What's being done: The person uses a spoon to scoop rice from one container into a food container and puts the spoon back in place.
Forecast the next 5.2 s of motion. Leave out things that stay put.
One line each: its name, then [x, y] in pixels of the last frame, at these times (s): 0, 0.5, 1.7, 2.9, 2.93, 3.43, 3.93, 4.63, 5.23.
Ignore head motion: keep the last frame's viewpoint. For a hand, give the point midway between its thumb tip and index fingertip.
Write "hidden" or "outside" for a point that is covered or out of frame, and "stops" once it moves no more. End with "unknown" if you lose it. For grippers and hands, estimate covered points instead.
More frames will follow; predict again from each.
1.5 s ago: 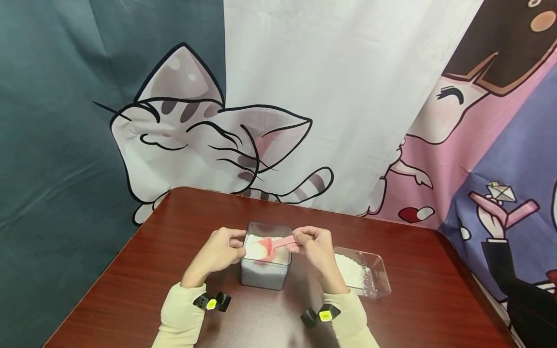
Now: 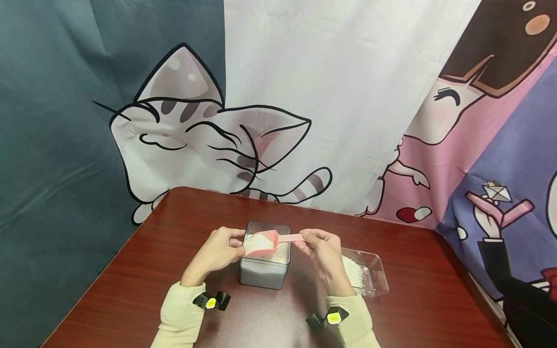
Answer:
pink plastic scoop: [275, 241] [277, 239] [300, 238] [380, 242] [382, 242] [397, 252] [399, 259] [402, 268] [407, 266]
right hand: [302, 233] [303, 232] [328, 233] [416, 248] [418, 249] [434, 259] unknown

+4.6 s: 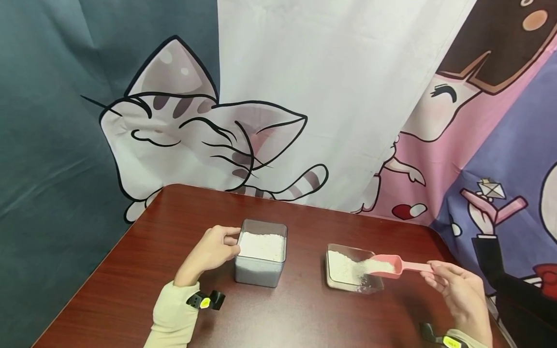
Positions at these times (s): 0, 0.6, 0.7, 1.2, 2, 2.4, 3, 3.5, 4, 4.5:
pink plastic scoop: [398, 266] [402, 263] [402, 264] [394, 263] [359, 246] [326, 233] [291, 229] [276, 238] [270, 241] [267, 243]
right hand: [433, 265] [436, 260] [435, 259] [421, 257] [392, 240] [355, 227] [312, 219] [294, 226] [286, 230] [281, 232]

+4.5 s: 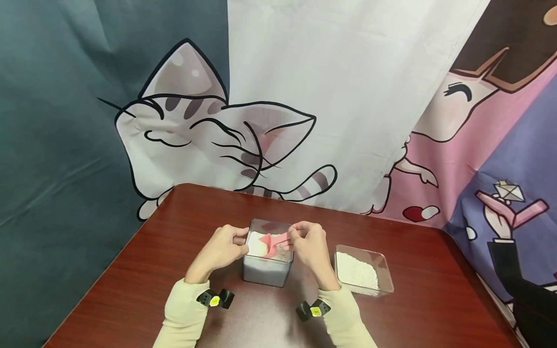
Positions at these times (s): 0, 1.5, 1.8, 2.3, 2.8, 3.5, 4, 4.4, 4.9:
pink plastic scoop: [274, 243] [274, 242] [277, 241] [279, 241] [282, 239] [285, 237] [295, 236] [319, 233] [353, 244]
right hand: [288, 232] [301, 235] [304, 237] [306, 238] [309, 237] [313, 236] [324, 234] [349, 233] [384, 245]

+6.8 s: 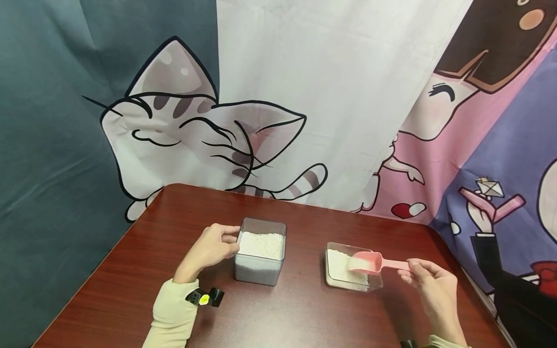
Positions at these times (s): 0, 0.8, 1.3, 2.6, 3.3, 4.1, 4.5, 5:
pink plastic scoop: [379, 263] [384, 263] [381, 256] [306, 225] [286, 224] [273, 234] [267, 238] [266, 241]
right hand: [411, 263] [411, 257] [413, 256] [335, 218] [306, 210] [285, 220] [279, 226] [279, 229]

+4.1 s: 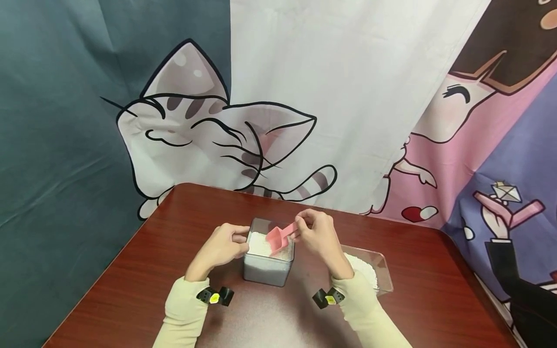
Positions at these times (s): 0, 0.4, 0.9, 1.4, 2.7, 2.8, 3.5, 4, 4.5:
pink plastic scoop: [282, 235] [276, 239] [276, 242] [276, 242] [284, 237] [284, 237] [284, 237] [296, 233] [323, 235]
right hand: [295, 221] [288, 227] [288, 230] [291, 230] [309, 235] [310, 235] [311, 234] [325, 232] [351, 233]

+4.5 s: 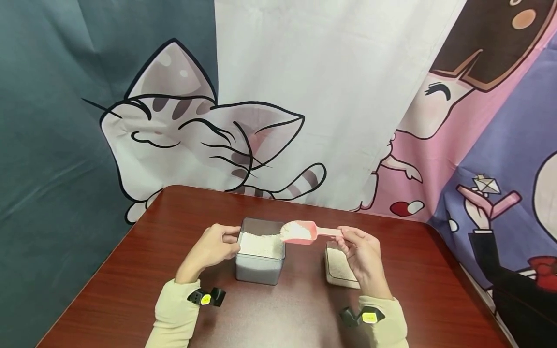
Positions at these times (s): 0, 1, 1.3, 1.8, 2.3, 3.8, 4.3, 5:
pink plastic scoop: [313, 232] [371, 250] [381, 257] [389, 265] [391, 263] [332, 232] [300, 225] [285, 226]
right hand: [341, 230] [402, 253] [414, 262] [423, 268] [421, 260] [363, 226] [327, 215] [297, 214]

